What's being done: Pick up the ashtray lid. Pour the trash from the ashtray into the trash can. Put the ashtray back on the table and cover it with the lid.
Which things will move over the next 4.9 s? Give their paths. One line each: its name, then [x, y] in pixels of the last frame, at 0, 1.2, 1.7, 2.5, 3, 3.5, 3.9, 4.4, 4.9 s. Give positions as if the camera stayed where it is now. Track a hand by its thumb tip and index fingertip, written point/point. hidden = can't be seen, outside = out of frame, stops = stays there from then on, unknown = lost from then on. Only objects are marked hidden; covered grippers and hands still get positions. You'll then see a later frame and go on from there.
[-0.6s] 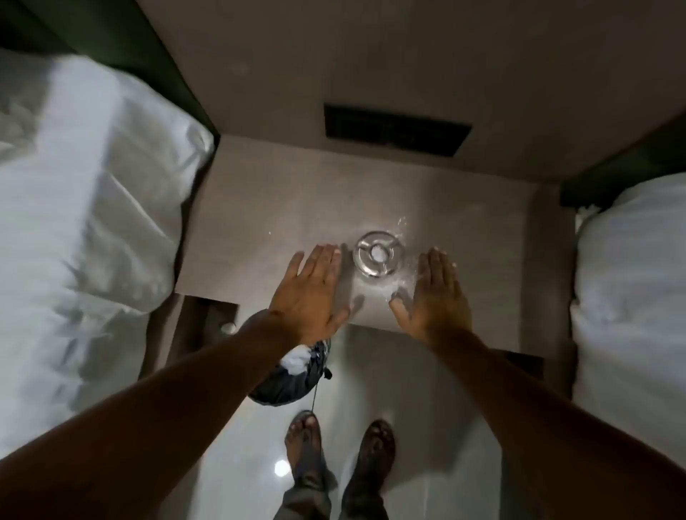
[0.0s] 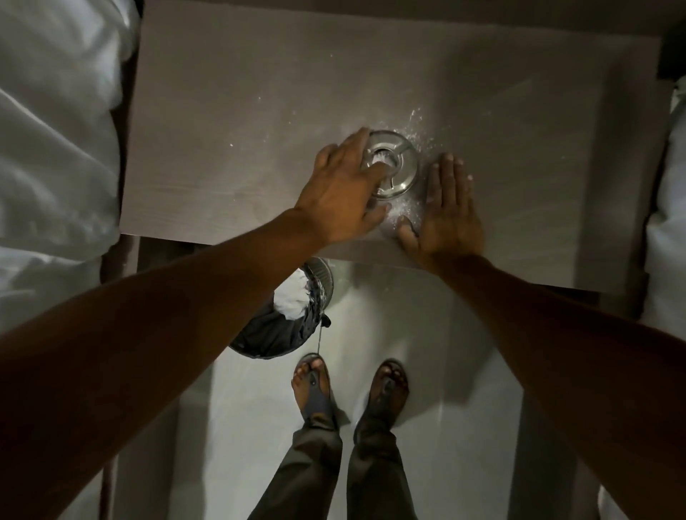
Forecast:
round steel ashtray lid with center hole: [385, 163] [307, 138] [307, 138] [307, 138] [307, 138] [307, 138] [307, 138] [354, 142] [377, 161]
round steel ashtray bowl: [386, 166] [380, 164] [324, 240] [276, 298] [279, 301] [375, 184] [380, 168] stops
left hand: [383, 211]/[383, 176] [359, 198]/[362, 190] [289, 273]/[295, 276] [251, 302]/[265, 292] [255, 304]/[266, 297] [360, 214]/[366, 215] [338, 193]/[331, 146] [376, 187]/[351, 162] [389, 209]/[371, 164]

